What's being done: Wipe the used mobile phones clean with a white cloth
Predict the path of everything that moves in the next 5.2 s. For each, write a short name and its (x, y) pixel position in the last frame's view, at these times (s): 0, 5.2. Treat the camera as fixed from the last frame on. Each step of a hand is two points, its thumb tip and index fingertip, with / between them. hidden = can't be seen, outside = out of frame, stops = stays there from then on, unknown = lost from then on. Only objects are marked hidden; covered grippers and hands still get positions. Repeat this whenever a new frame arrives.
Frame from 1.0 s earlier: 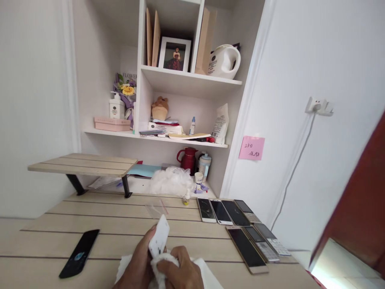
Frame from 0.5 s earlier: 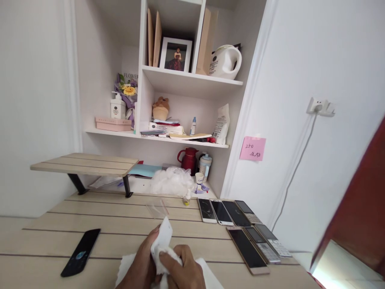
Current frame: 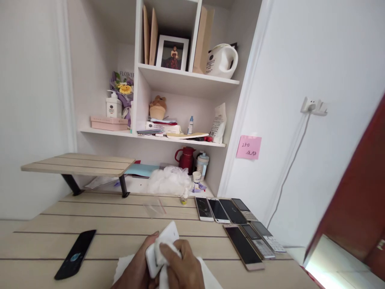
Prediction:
right hand: (174, 254)/(166, 244) (161, 270)/(157, 248)

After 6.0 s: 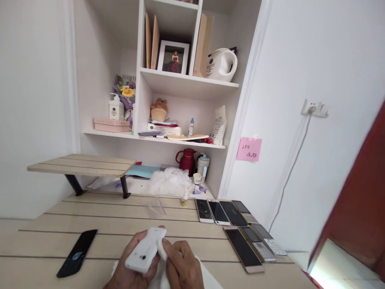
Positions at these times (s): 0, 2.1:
white wiping cloth: (163, 255) (158, 261)
right hand: (171, 259)/(162, 243) (165, 266)/(156, 255)

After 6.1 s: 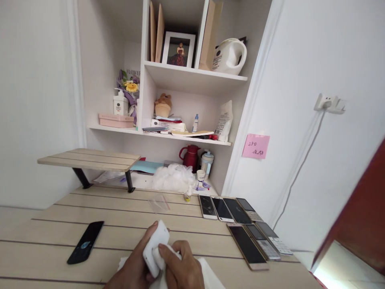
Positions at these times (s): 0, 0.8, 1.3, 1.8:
white smartphone: (155, 248) (154, 246) (157, 256) (160, 261)
white wiping cloth: hidden (157, 261) (168, 243) (174, 240)
left hand: (160, 227)/(161, 252) (158, 225)/(161, 244) (157, 233)/(159, 230) (166, 231)/(173, 232)

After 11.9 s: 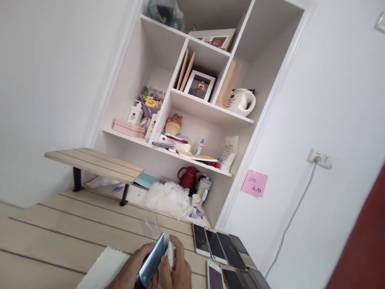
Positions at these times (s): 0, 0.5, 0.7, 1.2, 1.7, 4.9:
small spray bottle: (171, 255) (171, 256) (172, 256) (172, 257) (168, 259) (176, 217)

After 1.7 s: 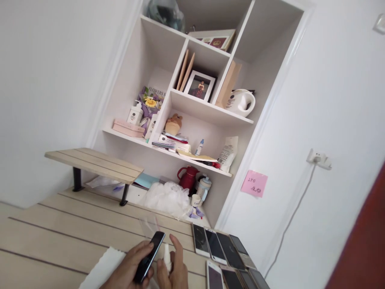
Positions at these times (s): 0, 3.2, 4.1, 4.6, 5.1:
black phone with blue emblem: (149, 257) (145, 247) (132, 240) (136, 247) (140, 254)
white wiping cloth: hidden hidden (151, 265) (162, 256) (156, 259)
small spray bottle: (167, 259) (176, 218) stops
left hand: (157, 243)/(154, 250) (147, 236)/(151, 243) (135, 230)/(138, 234) (135, 235)/(142, 250) (143, 243)/(145, 248)
right hand: (163, 257)/(170, 238) (177, 218)/(182, 218) (159, 254)/(155, 259) (164, 255)/(158, 244) (151, 259)/(147, 258)

